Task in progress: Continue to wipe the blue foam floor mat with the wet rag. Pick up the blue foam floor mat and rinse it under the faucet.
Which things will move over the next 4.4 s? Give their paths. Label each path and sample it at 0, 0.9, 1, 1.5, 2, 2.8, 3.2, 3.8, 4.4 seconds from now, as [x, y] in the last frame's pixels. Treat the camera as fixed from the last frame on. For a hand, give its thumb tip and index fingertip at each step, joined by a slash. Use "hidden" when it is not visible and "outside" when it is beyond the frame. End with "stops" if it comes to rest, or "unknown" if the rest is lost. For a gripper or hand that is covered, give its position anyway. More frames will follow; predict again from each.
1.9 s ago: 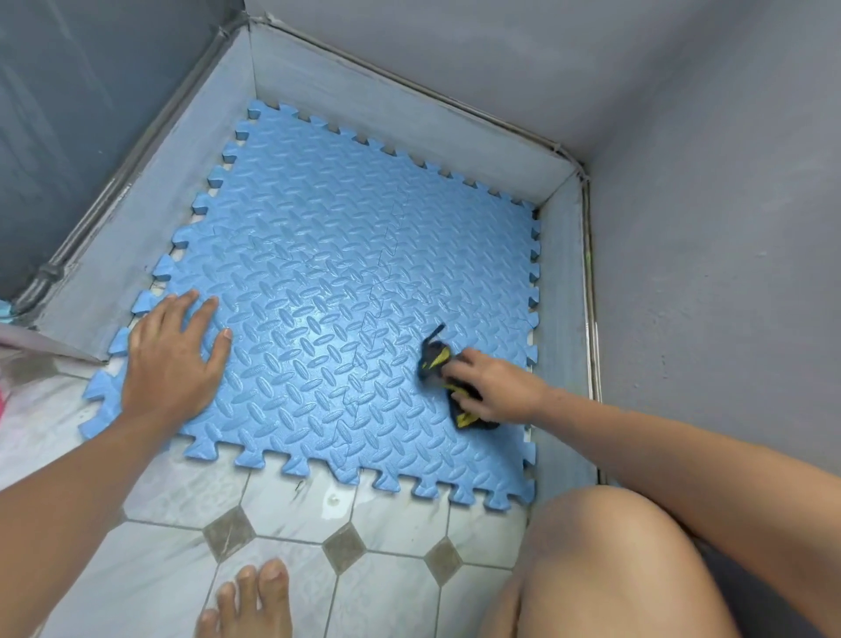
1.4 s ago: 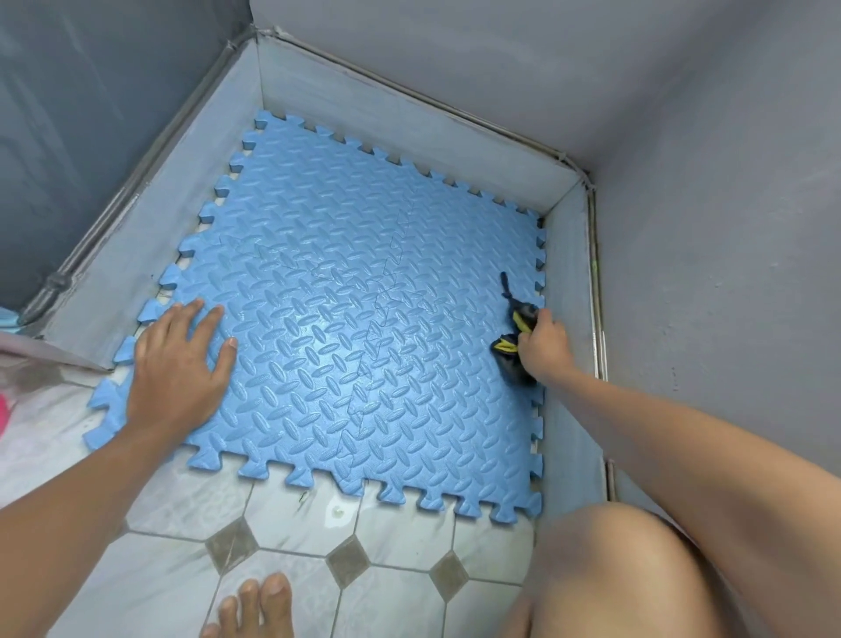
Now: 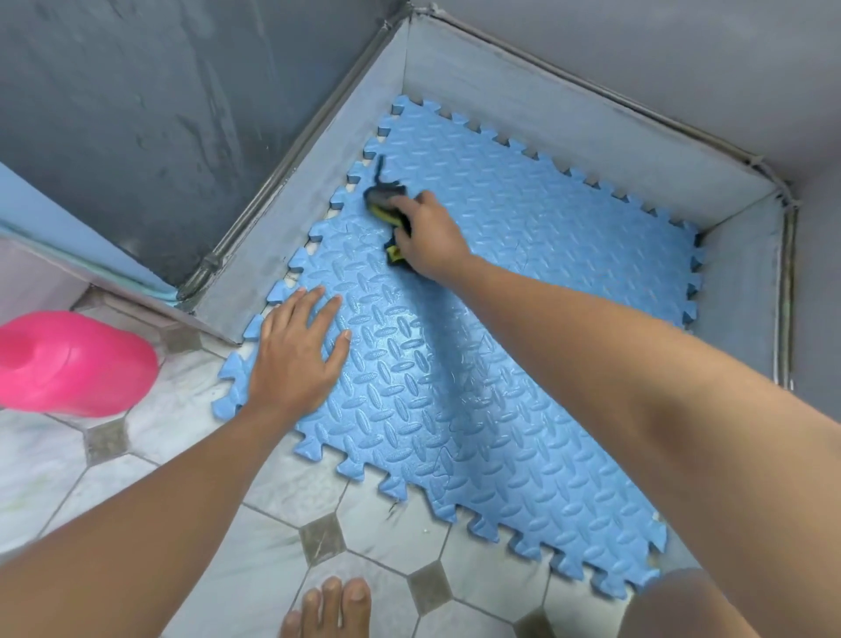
blue foam floor mat: [486, 316] [486, 316] [486, 316] [486, 316] [486, 316] [518, 321] [526, 307] [454, 154] [431, 117]
black and yellow rag: [394, 224] [222, 399] [193, 413] [33, 364] [47, 358] stops
pink spray bottle: [72, 364] [72, 364] [62, 361] outside outside stops
left hand: [344, 332]/[332, 298] [107, 388]/[28, 418] [117, 371]/[2, 359] [34, 411]/outside [121, 423]/[92, 465] [290, 284]/[279, 306] [356, 103]/[332, 134] outside unknown
right hand: [406, 233]/[392, 205] [264, 394]/[238, 370] [243, 405]/[215, 380] [106, 358]/[69, 314] [216, 398]/[174, 396] [372, 268]/[379, 259] [473, 138]/[458, 154] unknown

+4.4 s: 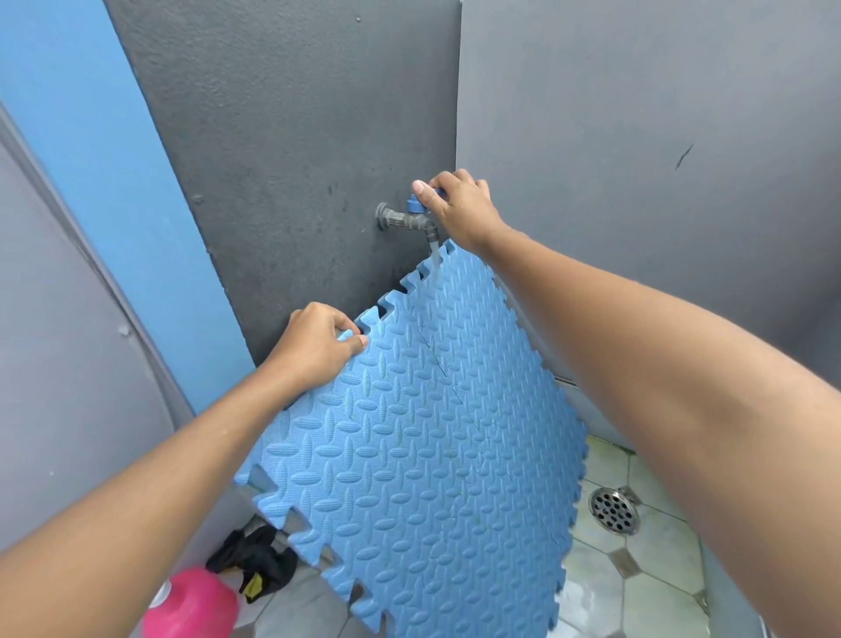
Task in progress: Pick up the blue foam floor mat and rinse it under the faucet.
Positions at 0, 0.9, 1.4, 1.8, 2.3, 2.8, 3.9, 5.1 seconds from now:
blue foam floor mat: [447, 447] [444, 443] [446, 447] [443, 459] [440, 459] [439, 451] [429, 438] [430, 432]
left hand: [367, 334]/[361, 343] [348, 333]/[356, 353] [359, 324]/[361, 339] [357, 332]/[357, 348] [361, 328]/[361, 341] [383, 318]/[364, 341] [361, 321]/[343, 333] [359, 321]/[349, 325]
right hand: [419, 185]/[429, 206] [349, 373]/[372, 331] [441, 325]/[460, 321] [389, 492]/[405, 448] [293, 451]/[334, 389] [434, 461]/[462, 434] [400, 290]/[412, 270] [511, 421]/[522, 414]

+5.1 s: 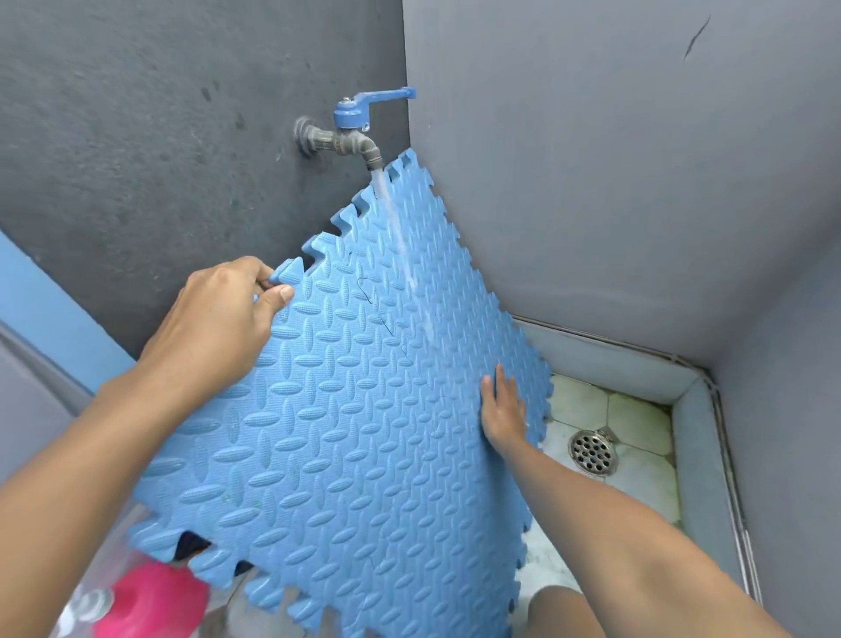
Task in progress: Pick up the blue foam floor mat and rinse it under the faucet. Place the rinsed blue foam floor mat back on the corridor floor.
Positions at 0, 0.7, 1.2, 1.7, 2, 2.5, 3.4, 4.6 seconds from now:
blue foam floor mat: [388, 414] [399, 397] [400, 387] [397, 406] [397, 424] [403, 416] [412, 392] outside
left hand: [285, 283]/[275, 289] [288, 283]/[275, 290] [287, 276]/[274, 282] [289, 280]/[275, 290] [288, 283]/[274, 295] [290, 280]/[275, 292] [328, 244]/[309, 252] unknown
right hand: [487, 376]/[499, 366] [388, 455]/[408, 414] [281, 383]/[322, 334] [441, 438]/[462, 412] [424, 241]/[412, 257] [411, 86]/[405, 119] [519, 204]/[461, 106] unknown

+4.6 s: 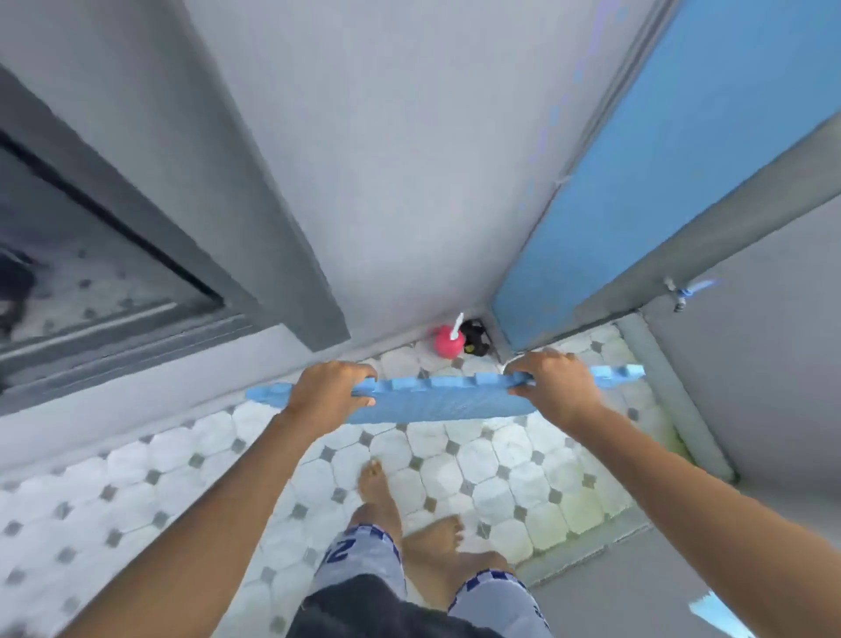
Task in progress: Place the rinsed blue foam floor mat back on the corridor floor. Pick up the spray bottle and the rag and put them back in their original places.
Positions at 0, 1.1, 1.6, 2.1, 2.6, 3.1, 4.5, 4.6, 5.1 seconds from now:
blue foam floor mat: [447, 399] [215, 549] [224, 546] [223, 547] [223, 547] [223, 547] [223, 547] [223, 547] hidden
black and yellow rag: [474, 338] [474, 338] [474, 338] [474, 338] [474, 338] [474, 338] [508, 323] [536, 307] outside
pink spray bottle: [448, 341] [448, 341] [448, 341] [448, 341] [448, 341] [448, 341] [461, 324] [473, 316] [768, 298]
left hand: [375, 402]/[372, 382] outside outside outside [255, 491]/[251, 494] [450, 373]/[442, 376] [465, 319]/[468, 314] [487, 302]/[487, 293] outside
right hand: [512, 388]/[509, 375] [110, 545]/[102, 542] [91, 571]/[65, 574] [143, 557]/[122, 550] [294, 445]/[297, 449] [485, 366]/[486, 370] [514, 330]/[513, 316] [547, 318]/[542, 297] outside

